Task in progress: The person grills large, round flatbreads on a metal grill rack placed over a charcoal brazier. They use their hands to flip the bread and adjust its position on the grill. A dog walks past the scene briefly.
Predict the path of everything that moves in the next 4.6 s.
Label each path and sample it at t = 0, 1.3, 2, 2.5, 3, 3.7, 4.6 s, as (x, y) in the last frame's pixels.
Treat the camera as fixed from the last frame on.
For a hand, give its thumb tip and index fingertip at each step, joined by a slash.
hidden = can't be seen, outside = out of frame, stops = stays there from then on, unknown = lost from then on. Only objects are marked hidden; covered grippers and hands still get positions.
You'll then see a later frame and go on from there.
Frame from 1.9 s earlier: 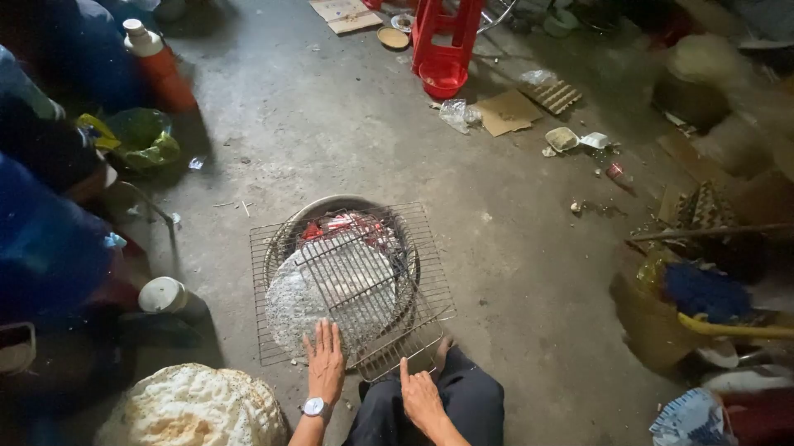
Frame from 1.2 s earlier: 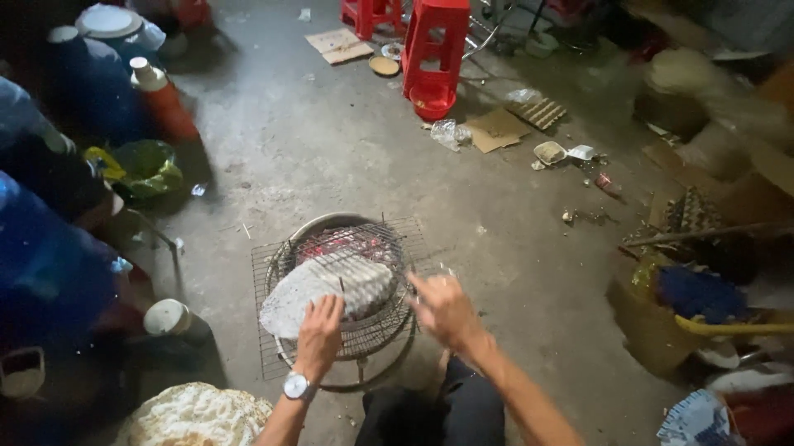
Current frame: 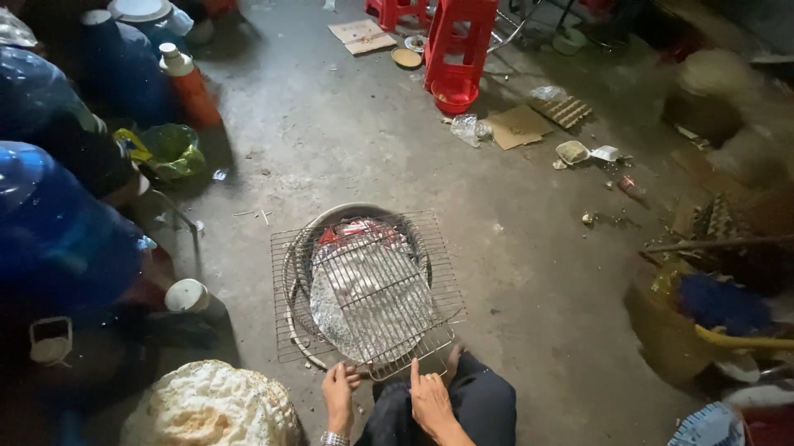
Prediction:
large round flatbread: (371, 301) (370, 302) (377, 257) (347, 291) (339, 292) stops
small wire rack with handles: (377, 304) (381, 305) (388, 233) (375, 229) (384, 297) stops
left hand: (340, 364)/(348, 362) (340, 358)/(350, 330) (356, 285)/(364, 279) (311, 322)/(304, 333) (305, 326)/(308, 340) (320, 350)/(310, 345) (324, 359)/(339, 324)
right hand: (412, 390)/(412, 359) (421, 394)/(411, 361) (450, 257)/(441, 223) (409, 224)/(404, 193) (419, 381)/(412, 354) (424, 389)/(411, 359) (424, 390)/(409, 361)

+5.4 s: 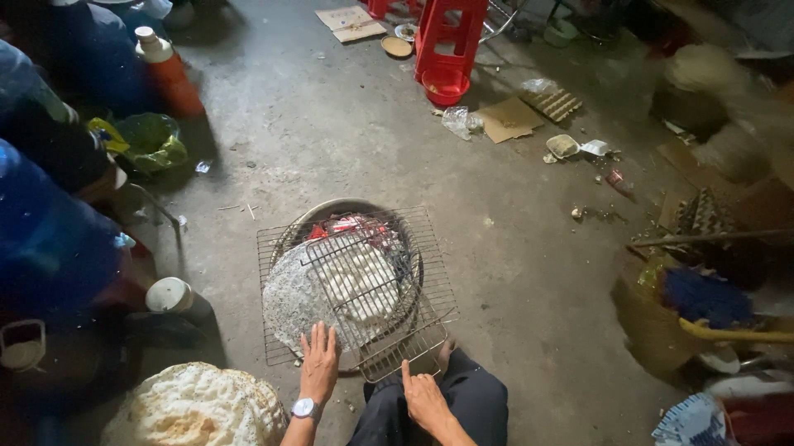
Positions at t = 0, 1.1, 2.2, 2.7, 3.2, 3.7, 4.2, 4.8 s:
large round flatbread: (330, 297) (352, 294) (357, 303) (357, 303) (357, 303) (357, 303) (356, 300) (365, 273)
small wire rack with handles: (373, 301) (374, 206) (374, 301) (372, 304) (371, 305) (370, 305) (373, 300) (385, 201)
left hand: (319, 357)/(333, 326) (303, 336)/(311, 329) (335, 376)/(321, 357) (329, 379)/(335, 339) (335, 373)/(336, 337) (345, 370)/(335, 337) (344, 368)/(350, 334) (331, 296)/(333, 283)
right hand: (416, 390)/(402, 361) (395, 195)/(402, 185) (405, 399)/(399, 361) (402, 398)/(397, 364) (403, 398)/(398, 363) (404, 398)/(398, 363) (397, 393)/(402, 356) (401, 190)/(408, 149)

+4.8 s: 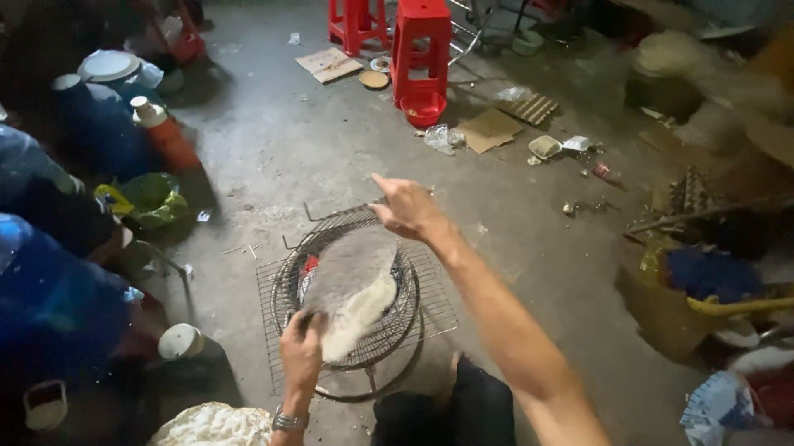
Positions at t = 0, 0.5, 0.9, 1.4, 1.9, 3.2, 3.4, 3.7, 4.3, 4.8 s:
large round flatbread: (350, 292) (338, 323) (334, 328) (337, 330) (337, 330) (336, 328) (335, 326) (334, 328) (325, 316) (330, 340)
small wire rack with handles: (357, 223) (368, 302) (366, 324) (368, 325) (368, 324) (367, 324) (366, 324) (367, 305) (357, 248) (370, 293)
left hand: (320, 318)/(322, 307) (304, 346)/(307, 363) (289, 357)/(287, 357) (296, 381)/(293, 380) (323, 409)/(307, 388) (328, 399)/(322, 363) (339, 398)/(322, 360) (345, 377)/(358, 335) (358, 340)/(363, 331) (354, 389)/(357, 360)
right hand: (370, 210)/(372, 173) (401, 379)/(399, 337) (391, 419)/(393, 381) (393, 420)/(394, 382) (392, 420)/(395, 381) (392, 420)/(394, 382) (392, 419)/(392, 381) (389, 388)/(391, 349) (376, 261)/(381, 222) (396, 350)/(392, 313)

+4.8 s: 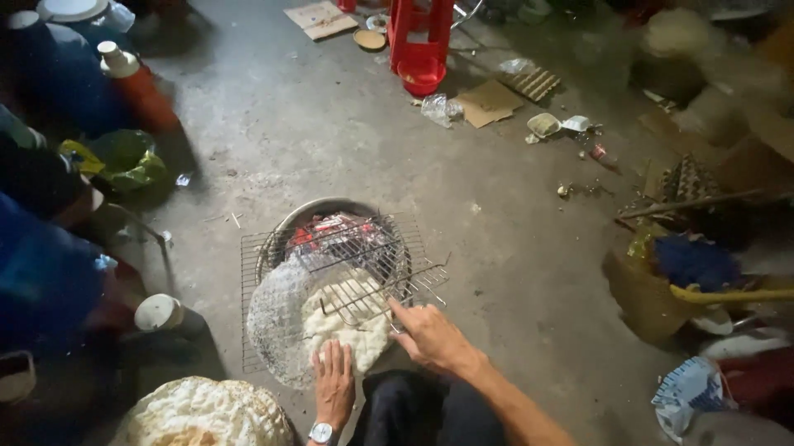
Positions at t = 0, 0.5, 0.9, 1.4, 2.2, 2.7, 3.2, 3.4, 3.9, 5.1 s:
large round flatbread: (319, 321) (320, 297) (342, 310) (350, 315) stops
small wire rack with handles: (366, 279) (355, 193) (355, 270) (356, 311) (357, 308) (358, 311) (359, 315) (359, 313) (360, 314) (361, 308)
left hand: (343, 372)/(348, 344) (265, 295)/(277, 295) (289, 339)/(306, 329) (292, 363)/(306, 378) (299, 367)/(321, 361) (303, 380)/(309, 378) (309, 399)/(283, 372) (318, 405)/(290, 378) (325, 401)/(297, 372) (358, 370)/(334, 356)
right hand: (392, 340)/(388, 301) (358, 172)/(362, 133) (390, 333)/(371, 292) (370, 409)/(374, 372) (375, 402)/(375, 369) (382, 405)/(378, 370) (384, 409)/(379, 373) (384, 406)/(376, 374) (382, 410)/(378, 376) (369, 387)/(378, 350)

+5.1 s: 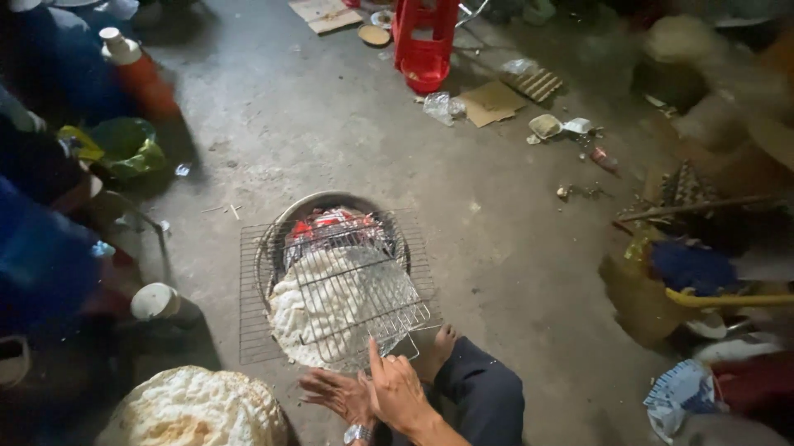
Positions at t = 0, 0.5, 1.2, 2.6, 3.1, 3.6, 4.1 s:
large round flatbread: (342, 307) (321, 273) (329, 290) (321, 299) stops
small wire rack with handles: (356, 297) (356, 223) (361, 202) (370, 292) stops
left hand: (351, 360)/(327, 345) (354, 284)/(357, 285) (275, 280)/(274, 282) (317, 421)/(320, 419) (333, 412)/(332, 408) (339, 406)/(336, 397) (341, 404)/(336, 392)
right hand: (362, 377)/(372, 340) (363, 233)/(372, 187) (364, 206)/(366, 159) (400, 381)/(398, 349) stops

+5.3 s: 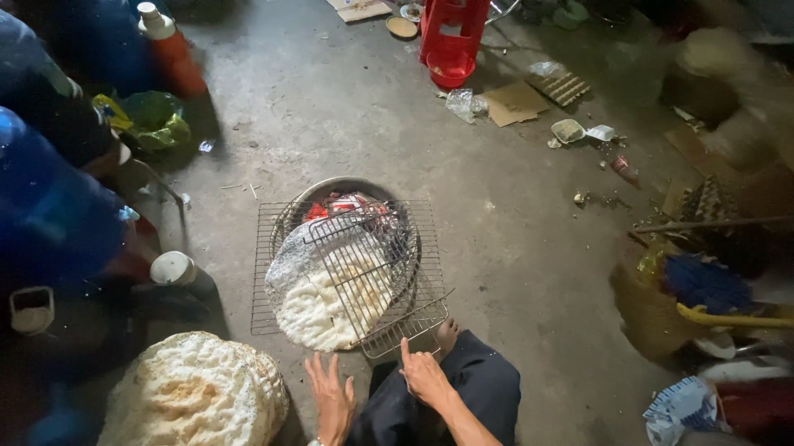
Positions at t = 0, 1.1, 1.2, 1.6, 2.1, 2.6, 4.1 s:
large round flatbread: (328, 284) (325, 279) (323, 271) (332, 263) (351, 286) stops
small wire rack with handles: (376, 281) (386, 232) (389, 226) (393, 176) (380, 256) (374, 284) (372, 282)
left hand: (350, 378)/(336, 353) (365, 303)/(363, 281) (359, 289)/(359, 276) (290, 238)/(293, 233) (298, 299)/(294, 302) (303, 337)/(300, 333) (308, 341)/(310, 304)
right hand: (401, 370)/(401, 338) (411, 285)/(416, 246) (415, 273)/(418, 234) (412, 168)/(420, 128) (399, 338)/(398, 290) (387, 371)/(389, 339) (389, 372)/(389, 341)

